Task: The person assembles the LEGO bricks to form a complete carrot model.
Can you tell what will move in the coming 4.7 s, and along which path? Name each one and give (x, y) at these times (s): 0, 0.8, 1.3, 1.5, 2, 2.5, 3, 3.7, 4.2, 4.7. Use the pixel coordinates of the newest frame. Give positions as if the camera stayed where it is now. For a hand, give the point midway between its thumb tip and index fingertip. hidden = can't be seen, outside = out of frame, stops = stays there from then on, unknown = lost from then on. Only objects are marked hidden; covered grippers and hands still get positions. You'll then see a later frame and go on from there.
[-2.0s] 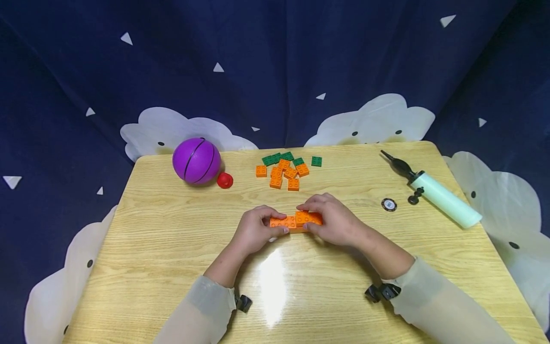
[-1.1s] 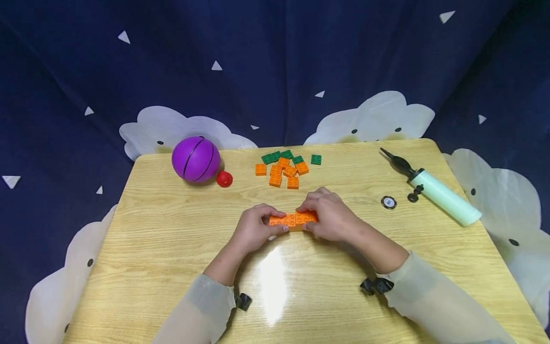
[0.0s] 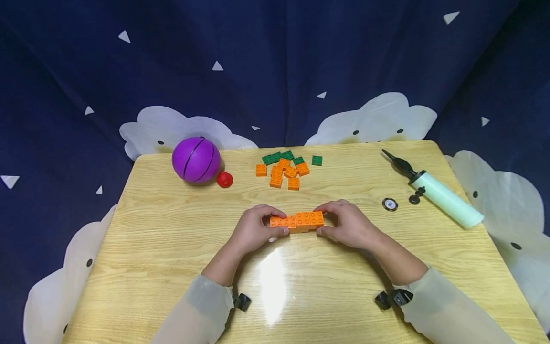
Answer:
square orange LEGO brick: (261, 170) (261, 170) (261, 170) (261, 170) (261, 170) (261, 173) (259, 179) (260, 190) (262, 198) (268, 206)
left hand: (290, 224) (269, 197) (266, 184) (265, 180) (265, 171) (264, 174) (262, 181) (264, 190) (266, 198) (272, 207)

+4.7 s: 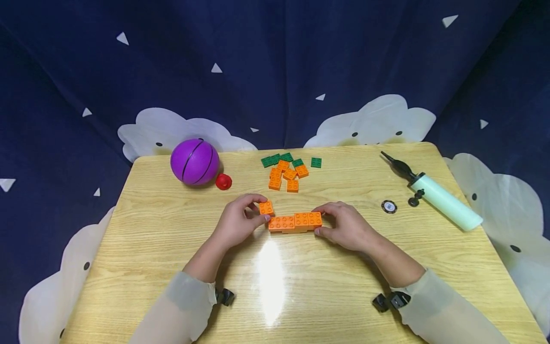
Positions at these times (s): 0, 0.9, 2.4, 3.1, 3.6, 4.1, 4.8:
square orange LEGO brick: (266, 208) (273, 221) stops
left hand: (271, 209) (278, 222) (280, 222) (277, 207) (274, 194) (275, 186) (275, 190)

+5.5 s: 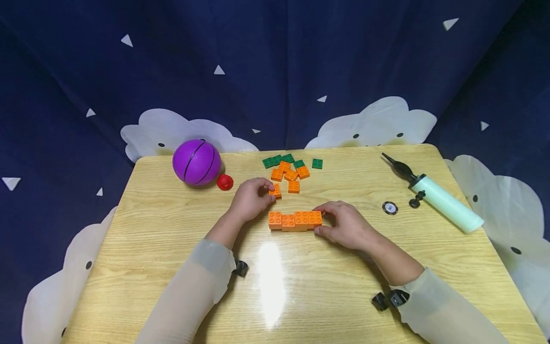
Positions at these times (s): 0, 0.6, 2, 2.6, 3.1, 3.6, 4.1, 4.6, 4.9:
square orange LEGO brick: (275, 191) (275, 194) (288, 217) stops
left hand: (276, 193) (278, 194) (291, 217) (292, 219) (292, 219) (293, 219) (293, 219) (287, 205) (285, 198)

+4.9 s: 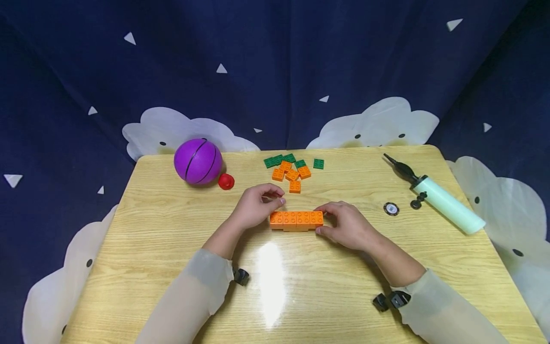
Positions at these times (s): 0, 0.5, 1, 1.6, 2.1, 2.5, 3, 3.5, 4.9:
square orange LEGO brick: (295, 187) (295, 187) (295, 187) (295, 187) (292, 191) (286, 193) (277, 194) (273, 200) (282, 214)
left hand: (286, 198) (289, 193) (292, 189) (296, 188) (292, 192) (287, 193) (278, 195) (275, 201) (285, 214)

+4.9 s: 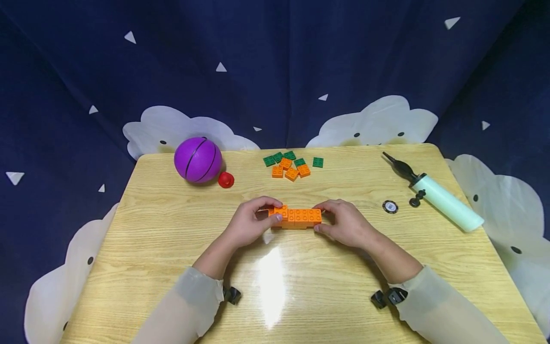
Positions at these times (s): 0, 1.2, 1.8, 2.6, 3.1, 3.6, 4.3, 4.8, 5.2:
square orange LEGO brick: (303, 170) (303, 170) (303, 170) (303, 170) (304, 173) (307, 177) (304, 187) (302, 197) (298, 208)
right hand: (316, 218) (317, 218) (318, 197) (308, 173) (307, 173) (308, 177) (305, 185) (303, 198) (299, 209)

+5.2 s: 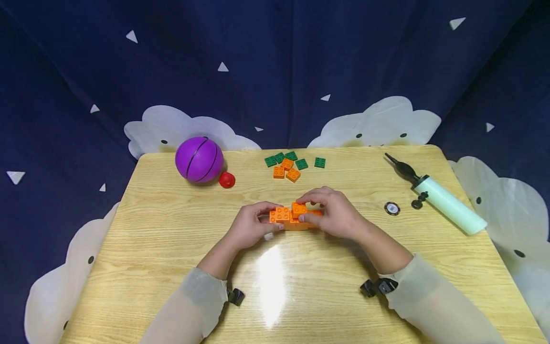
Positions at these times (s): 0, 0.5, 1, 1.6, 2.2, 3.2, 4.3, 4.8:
square orange LEGO brick: (293, 175) (293, 175) (293, 175) (293, 175) (293, 175) (293, 175) (295, 182) (300, 185)
right hand: (301, 210) (299, 215) (298, 216) (298, 217) (301, 203) (299, 186) (298, 186) (303, 187)

